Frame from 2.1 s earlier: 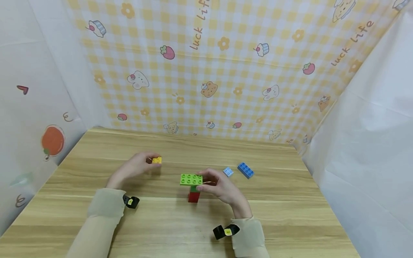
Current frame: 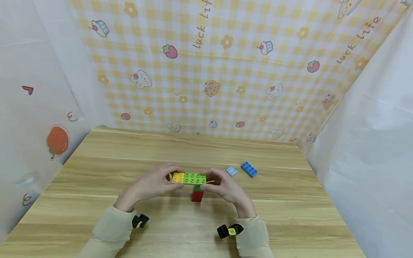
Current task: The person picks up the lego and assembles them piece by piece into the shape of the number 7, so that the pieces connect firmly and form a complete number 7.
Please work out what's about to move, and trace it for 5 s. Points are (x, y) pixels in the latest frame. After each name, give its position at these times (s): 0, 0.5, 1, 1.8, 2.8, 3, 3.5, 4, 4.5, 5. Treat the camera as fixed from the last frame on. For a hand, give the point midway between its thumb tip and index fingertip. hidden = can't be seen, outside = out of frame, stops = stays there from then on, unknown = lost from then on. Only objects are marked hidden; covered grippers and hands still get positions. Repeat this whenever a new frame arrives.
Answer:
right hand: (197, 183) (197, 183) (197, 183) (197, 182) (237, 167) (245, 166) (254, 168) (256, 171) (256, 173) (251, 173)

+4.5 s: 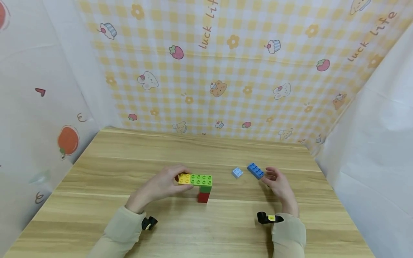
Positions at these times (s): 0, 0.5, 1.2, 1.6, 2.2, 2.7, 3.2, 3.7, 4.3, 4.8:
long blue lego brick: (256, 171) (256, 170) (257, 171) (257, 168) (246, 161) (226, 163) (206, 170) (196, 175) (192, 178) (190, 178)
right hand: (262, 175) (257, 174) (258, 175) (259, 172) (247, 164) (228, 167) (208, 174) (198, 178) (194, 179) (192, 180)

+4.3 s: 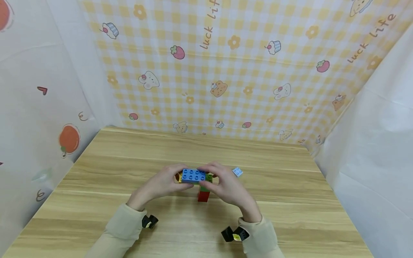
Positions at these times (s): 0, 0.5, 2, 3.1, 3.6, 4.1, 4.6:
left hand: (191, 181) (191, 181) (191, 182) (192, 173) stops

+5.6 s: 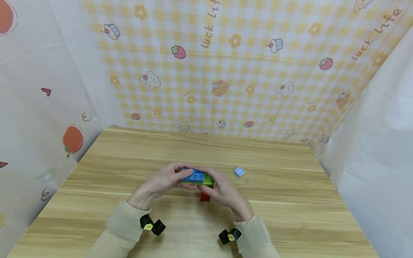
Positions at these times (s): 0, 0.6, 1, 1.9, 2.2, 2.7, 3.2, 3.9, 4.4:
right hand: (192, 178) (192, 179) (193, 182) (194, 181) (203, 173) (231, 164) (243, 167) (239, 175) (239, 174)

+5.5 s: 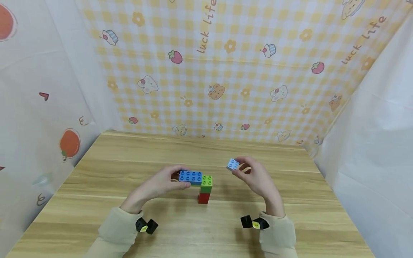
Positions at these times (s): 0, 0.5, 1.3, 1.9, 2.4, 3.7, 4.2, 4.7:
small light blue lego brick: (232, 165) (227, 167) (210, 174) (208, 177) (207, 176) (207, 177) (207, 177) (207, 173)
left hand: (188, 180) (188, 181) (189, 180) (189, 180) (189, 180) (182, 179) (179, 179) (181, 173)
right hand: (232, 167) (225, 169) (207, 177) stops

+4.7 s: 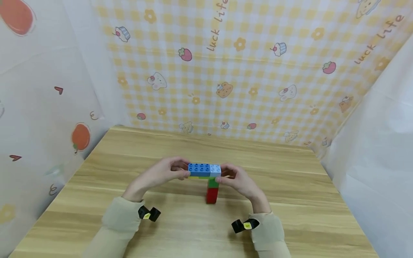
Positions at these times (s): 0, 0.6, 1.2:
red, green and lime lego stack: (212, 186) (221, 174) (222, 170)
long blue lego brick: (199, 170) (209, 154) (213, 152)
small light blue lego brick: (216, 171) (223, 156) (224, 153)
left hand: (188, 170) (198, 153) (203, 153)
right hand: (213, 176) (221, 160) (222, 158)

